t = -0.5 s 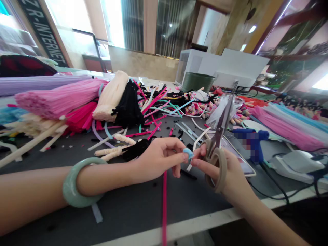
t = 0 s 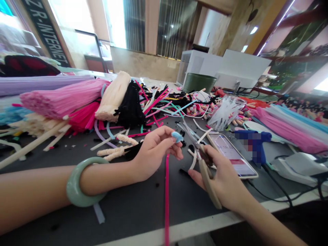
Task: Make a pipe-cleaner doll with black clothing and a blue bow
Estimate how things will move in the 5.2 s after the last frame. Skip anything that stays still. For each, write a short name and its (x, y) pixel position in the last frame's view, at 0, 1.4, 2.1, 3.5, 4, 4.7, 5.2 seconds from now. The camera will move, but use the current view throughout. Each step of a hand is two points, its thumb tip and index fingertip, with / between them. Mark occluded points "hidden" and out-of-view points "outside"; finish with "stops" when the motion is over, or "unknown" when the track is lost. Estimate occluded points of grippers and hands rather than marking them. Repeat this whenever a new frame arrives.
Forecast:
left hand: (178, 139)/(176, 140) (182, 139)/(179, 141) (184, 142)/(180, 144) (184, 142)/(176, 146) (181, 142)/(176, 145) (183, 143)/(176, 146) (187, 143)/(178, 145)
right hand: (190, 170)/(200, 162) (188, 174)/(194, 157) (188, 173)/(195, 158) (186, 167)/(198, 165) (186, 167)/(199, 166) (187, 164)/(201, 166) (184, 172)/(196, 160)

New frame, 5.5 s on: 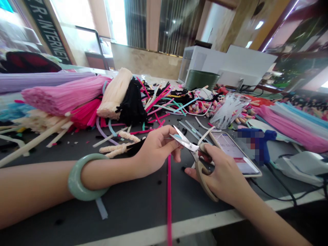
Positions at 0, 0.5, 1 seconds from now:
scissors with beige handles: (197, 152) (199, 153) (206, 146)
right hand: (187, 169)/(199, 158) (188, 165)/(205, 164) (195, 157)/(214, 167)

